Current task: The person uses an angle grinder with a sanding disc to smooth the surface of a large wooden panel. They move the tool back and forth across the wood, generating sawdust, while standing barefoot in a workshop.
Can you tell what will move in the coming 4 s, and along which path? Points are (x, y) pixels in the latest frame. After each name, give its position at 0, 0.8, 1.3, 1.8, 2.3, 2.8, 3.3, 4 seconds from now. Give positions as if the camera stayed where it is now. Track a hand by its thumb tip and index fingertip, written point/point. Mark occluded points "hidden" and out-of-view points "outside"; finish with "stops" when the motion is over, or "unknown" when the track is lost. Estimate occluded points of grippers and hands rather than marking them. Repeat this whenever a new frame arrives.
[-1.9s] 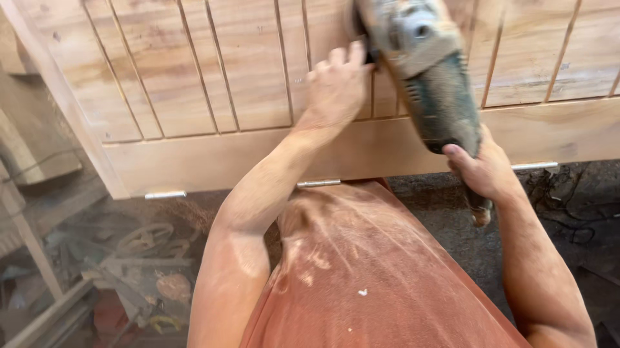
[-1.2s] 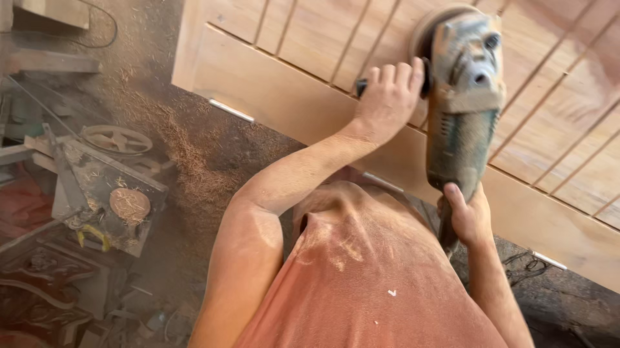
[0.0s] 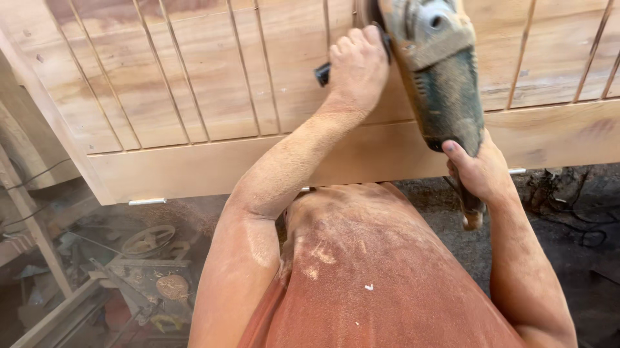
teal and silver angle grinder: (444, 79) (376, 103) (449, 105) (341, 75) (520, 76) (305, 118) (221, 114) (274, 69)
left hand: (370, 44)/(366, 40) (309, 99)/(304, 93) (393, 71)/(389, 71) (279, 77)/(269, 59) (473, 19)/(466, 16) (250, 105)/(247, 105) (166, 109)/(163, 110) (222, 42)/(217, 41)
right hand: (447, 144)/(461, 136) (402, 171)/(433, 137) (445, 170)/(453, 165) (380, 139)/(406, 101) (505, 149)/(499, 143) (335, 184)/(348, 171) (263, 167)/(287, 153) (295, 143)/(306, 130)

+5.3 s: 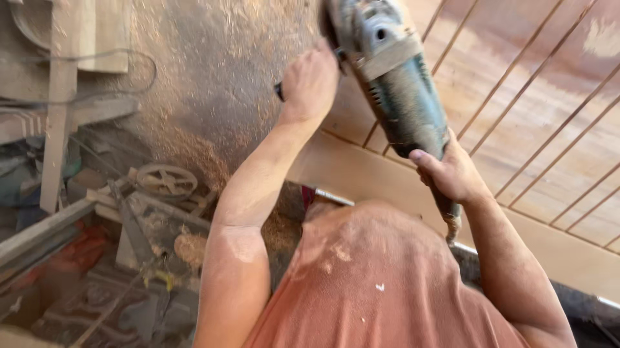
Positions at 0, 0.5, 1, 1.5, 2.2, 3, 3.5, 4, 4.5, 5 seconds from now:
teal and silver angle grinder: (396, 82) (410, 115) (514, 158) (461, 132) (566, 178) outside (509, 118) (381, 58) (457, 88) (567, 121)
left hand: (322, 56)/(317, 60) (341, 86)/(340, 86) (470, 109)/(466, 110) (401, 89)/(397, 88) (529, 137)/(526, 122) (609, 138)/(610, 114) (453, 72)/(452, 64) (300, 13)/(294, 13) (381, 53)/(371, 50) (503, 72)/(497, 69)
right hand: (415, 157)/(433, 131) (423, 191)/(446, 153) (492, 213)/(495, 204) (463, 200)/(495, 173) (535, 231)/(536, 219) (598, 228)/(588, 224) (498, 178)/(510, 170) (392, 122)/(426, 98) (465, 150)/(495, 125) (551, 183)/(562, 176)

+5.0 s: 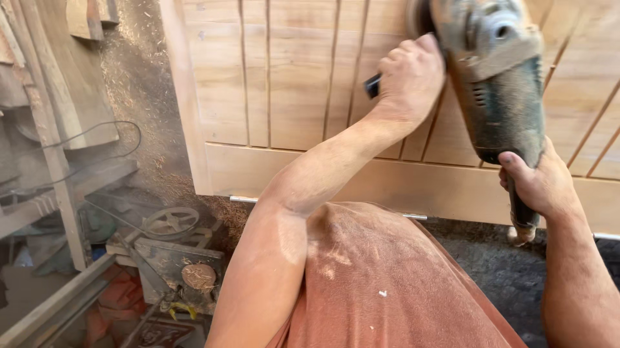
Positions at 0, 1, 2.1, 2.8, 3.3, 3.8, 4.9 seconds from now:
teal and silver angle grinder: (501, 89) (299, 49) (518, 97) (347, 108) (291, 33) (281, 91) (295, 79)
left hand: (421, 54)/(414, 53) (222, 31)/(218, 27) (450, 51)/(443, 51) (279, 84)/(278, 85) (205, 1)/(204, 0) (209, 87)/(211, 89) (221, 53)/(216, 51)
right hand: (504, 155)/(521, 144) (315, 124)/(345, 82) (507, 172)/(528, 154) (366, 182)/(388, 156) (309, 98)/(329, 66) (325, 157)/(348, 114) (317, 141)/(341, 114)

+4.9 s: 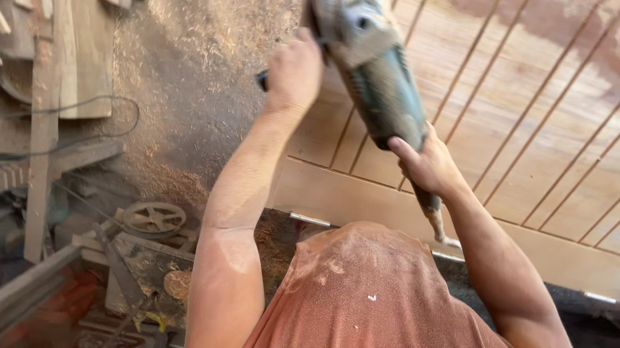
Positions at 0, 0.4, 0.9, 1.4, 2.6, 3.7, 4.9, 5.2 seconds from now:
teal and silver angle grinder: (379, 79) (465, 93) (552, 143) (431, 84) (596, 172) (608, 166) (558, 155) outside
left hand: (303, 44)/(299, 42) (393, 48)/(388, 49) (515, 82)/(509, 80) (347, 33)/(343, 25) (570, 105)/(576, 96) (543, 109)/(541, 101) (489, 102)/(488, 98) (565, 127)/(562, 125)
right hand: (395, 143)/(416, 120) (473, 154)/(482, 141) (534, 203)/(514, 197) (434, 146)/(457, 126) (562, 220)/(578, 210) (605, 221)/outside (559, 219)/(589, 193) (616, 242)/outside

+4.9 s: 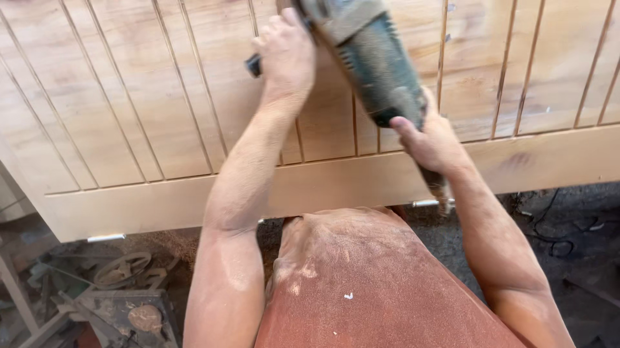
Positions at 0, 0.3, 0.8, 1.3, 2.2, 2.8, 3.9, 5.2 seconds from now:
teal and silver angle grinder: (373, 56) (461, 57) (462, 70) (280, 69) (487, 62) (341, 67) (330, 52) (418, 79)
left hand: (291, 30)/(286, 25) (377, 24)/(372, 24) (411, 20)/(406, 16) (215, 46)/(207, 39) outside (281, 18)/(277, 18) (254, 13)/(248, 14) (368, 22)/(363, 13)
right hand: (396, 121)/(424, 83) (471, 124)/(494, 94) (457, 143)/(460, 136) (302, 142)/(321, 111) (480, 135)/(482, 127) (349, 147)/(361, 135) (349, 124)/(366, 108) (404, 149)/(411, 138)

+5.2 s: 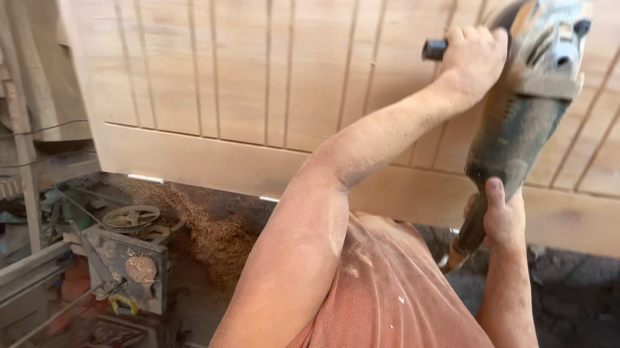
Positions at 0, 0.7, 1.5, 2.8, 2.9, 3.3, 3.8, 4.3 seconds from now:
teal and silver angle grinder: (525, 108) (282, 41) (479, 78) (523, 92) (561, 98) (546, 108) (497, 67) (611, 105)
left hand: (485, 42)/(484, 32) (219, 16)/(209, 4) (425, 27)/(419, 22) (460, 32)/(457, 30) (501, 36)/(496, 34) (499, 34)/(497, 28) (430, 5)/(427, 1) (585, 49)/(588, 34)
right hand: (492, 174)/(494, 165) (304, 104)/(332, 74) (478, 151)/(474, 148) (505, 160)/(511, 159) (539, 163)/(536, 162) (516, 170)/(512, 168) (491, 138)/(503, 133) (588, 162)/(566, 165)

